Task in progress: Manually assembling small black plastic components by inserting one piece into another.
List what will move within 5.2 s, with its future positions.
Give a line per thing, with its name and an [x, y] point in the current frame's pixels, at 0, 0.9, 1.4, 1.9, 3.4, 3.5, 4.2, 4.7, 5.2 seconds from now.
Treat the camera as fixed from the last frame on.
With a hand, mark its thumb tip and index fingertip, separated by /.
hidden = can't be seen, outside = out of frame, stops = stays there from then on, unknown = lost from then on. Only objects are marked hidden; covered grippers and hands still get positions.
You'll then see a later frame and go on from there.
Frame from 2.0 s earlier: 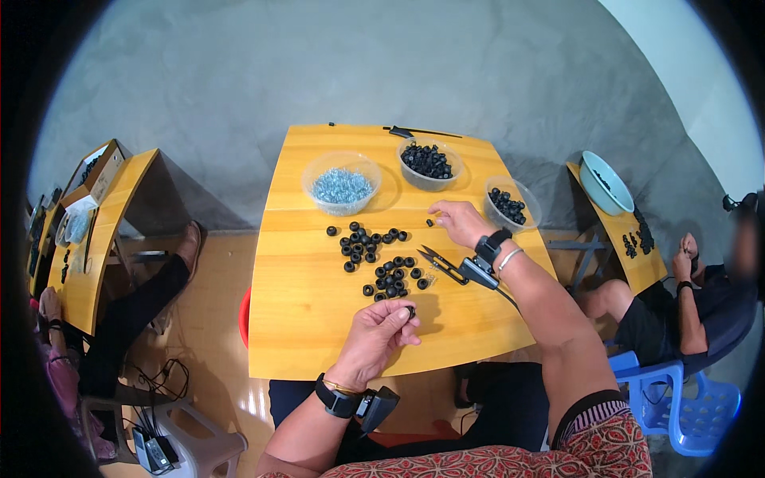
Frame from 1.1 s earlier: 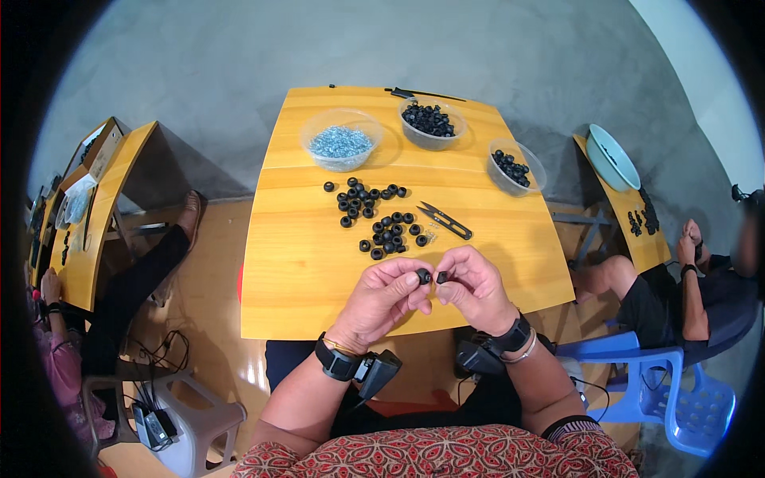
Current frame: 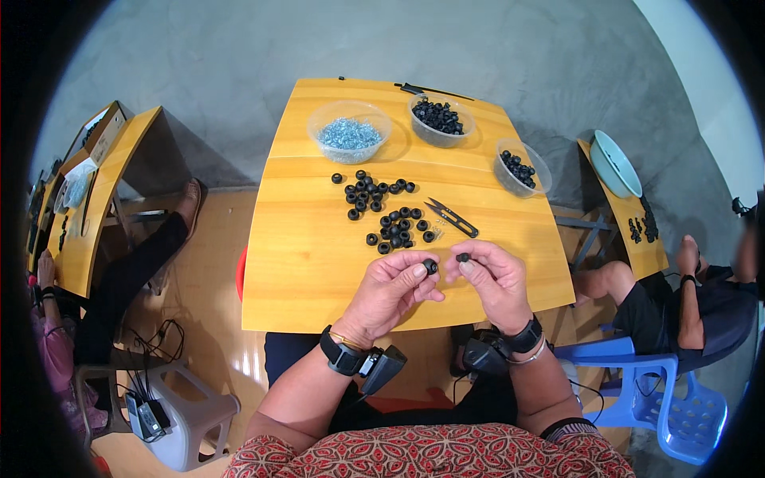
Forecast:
small black plastic plunger: [463, 257] [442, 270] [443, 267] [439, 268] [436, 273] stops
right hand: [460, 268]/[452, 254] [444, 279]/[444, 267] [445, 276]/[449, 268] [443, 276]/[445, 270] [441, 279]/[446, 277] [441, 279]/[445, 277] [440, 280]/[445, 279] [439, 279]/[445, 281] [440, 280]/[440, 276]

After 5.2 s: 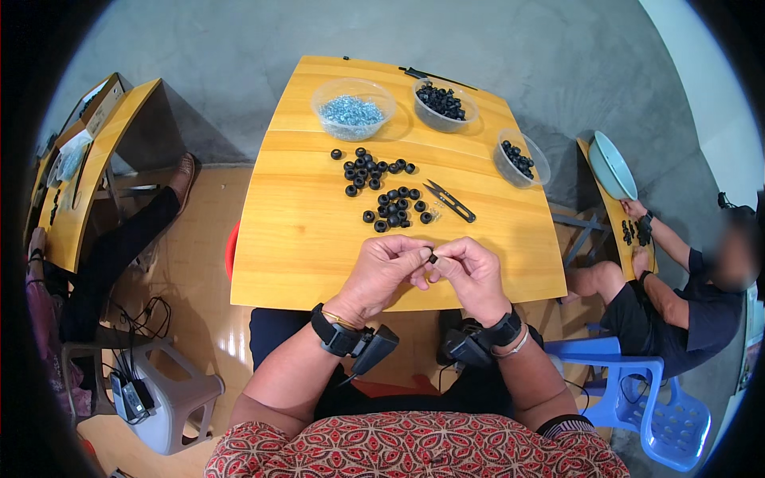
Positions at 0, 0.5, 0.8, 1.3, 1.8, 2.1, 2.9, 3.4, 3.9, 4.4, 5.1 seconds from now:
black round plastic shell: [432, 257] [431, 259] [432, 262] [434, 258] [433, 259] [435, 258] [435, 276] [440, 282] [442, 263] stops
small black plastic plunger: [435, 258] hidden hidden hidden hidden hidden [436, 285] [441, 277] [446, 270] [450, 263] hidden
left hand: [425, 255]/[433, 249] [426, 260]/[436, 236] [429, 265]/[408, 204] [418, 256]/[410, 210] [422, 260]/[411, 211] [424, 261]/[409, 212] [455, 324]/[459, 238] [461, 308]/[462, 265] [437, 268]/[446, 259] [432, 268]/[437, 255] [430, 265]/[437, 257]
right hand: [436, 262]/[436, 257] [430, 272]/[433, 238] [426, 278]/[418, 249] [429, 275]/[423, 250] [436, 273]/[418, 252] [438, 270]/[419, 255] [423, 297]/[424, 269] [428, 293]/[426, 274] [452, 266]/[437, 251] [453, 267]/[451, 266] [447, 277]/[444, 258]

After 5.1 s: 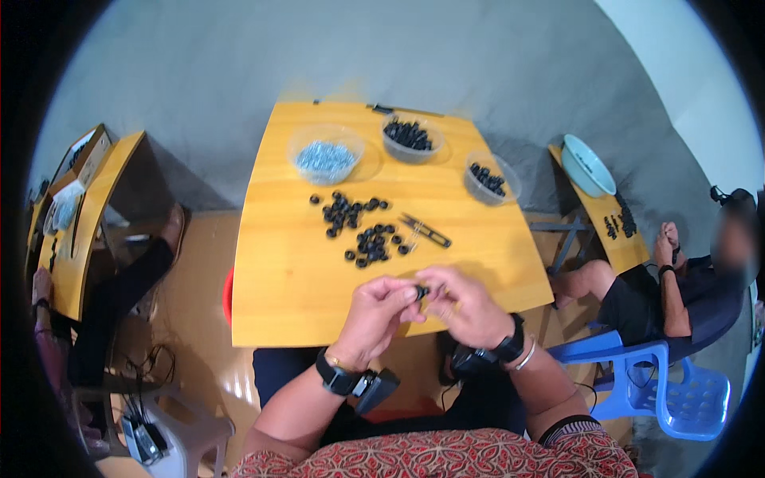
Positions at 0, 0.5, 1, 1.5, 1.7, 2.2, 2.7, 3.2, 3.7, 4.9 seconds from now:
black round plastic shell: [403, 250] [403, 250] [403, 250] [399, 280] [399, 285] [400, 296] [402, 289] [392, 277] [396, 275] [406, 285]
small metal spring: hidden hidden hidden hidden hidden hidden hidden [419, 232] [422, 275] [410, 286]
left hand: [409, 293]/[415, 285] [400, 285]/[410, 287] [388, 283]/[400, 282] [388, 281]/[404, 282] [396, 283]/[408, 282] [391, 300]/[406, 291] [397, 295]/[407, 284] [387, 284]/[397, 269] [388, 283]/[398, 268] [399, 291]/[405, 281]
right hand: [425, 303]/[420, 286] [498, 188]/[501, 179] [413, 249]/[415, 243] [408, 284]/[404, 276] [408, 278]/[408, 275] [432, 155]/[433, 155] [427, 238]/[421, 233] [425, 237]/[423, 233] [427, 283]/[423, 272] [429, 284]/[427, 273]

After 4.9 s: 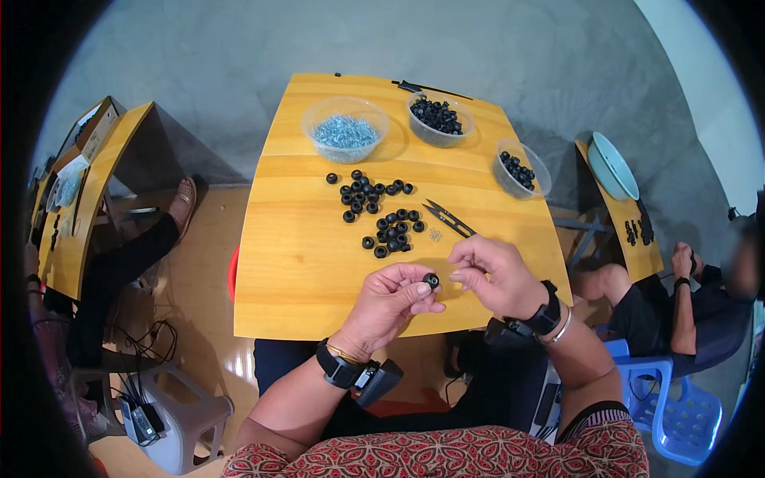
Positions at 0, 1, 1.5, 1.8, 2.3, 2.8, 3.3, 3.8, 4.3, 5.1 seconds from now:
small black plastic plunger: hidden hidden hidden hidden hidden hidden hidden [441, 187] [440, 189] [454, 280]
bunch of small black plastic plungers: hidden hidden hidden hidden [442, 115] [443, 115] [439, 147] [435, 189] stops
right hand: [454, 281]/[453, 268] [469, 135]/[470, 132] [435, 135]/[429, 115] [437, 133]/[431, 121] [435, 126]/[434, 121] [439, 120]/[436, 119] [425, 185]/[425, 185] [440, 186]/[430, 185] [439, 193]/[435, 190] [455, 286]/[440, 277]

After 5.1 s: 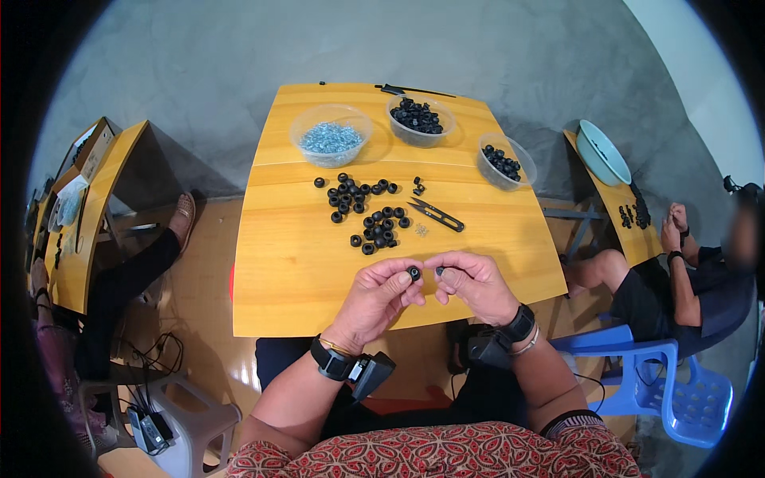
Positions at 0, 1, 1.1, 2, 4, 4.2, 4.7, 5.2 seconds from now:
small black plastic plunger: [440, 271] [432, 273] [432, 273] [429, 272] [426, 279] stops
right hand: [441, 276]/[427, 269] [435, 280]/[424, 269] [436, 279]/[425, 268] [430, 283]/[431, 272] [430, 286]/[431, 285] stops

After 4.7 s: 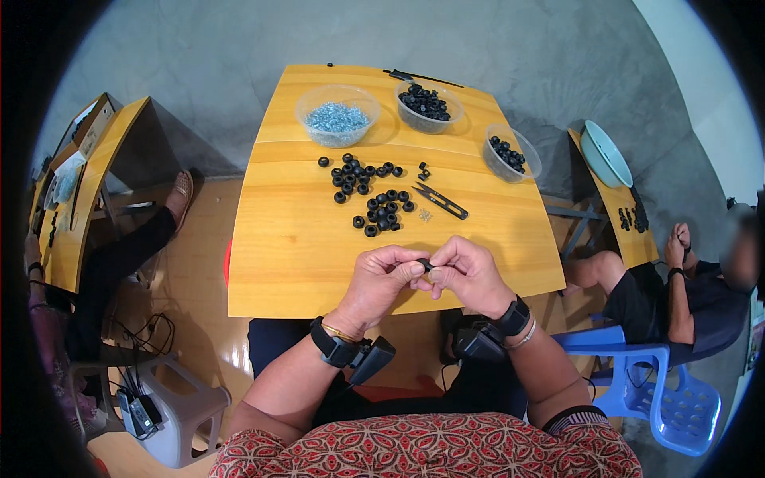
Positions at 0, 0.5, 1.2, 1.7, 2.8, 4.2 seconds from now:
black round plastic shell: [423, 264] [424, 265] [425, 268] [429, 275] [425, 269] [454, 279]
small black plastic plunger: [429, 266] [430, 266] hidden hidden hidden [456, 289]
left hand: [417, 268]/[425, 260] [415, 265]/[420, 261] [416, 267]/[427, 258] [424, 272]/[409, 225] [423, 274]/[426, 241] [428, 266]/[441, 252]
right hand: [429, 275]/[434, 270] [431, 273]/[438, 271] [426, 281]/[429, 261] [428, 291]/[414, 263] [420, 287]/[410, 264] [443, 296]/[449, 268]

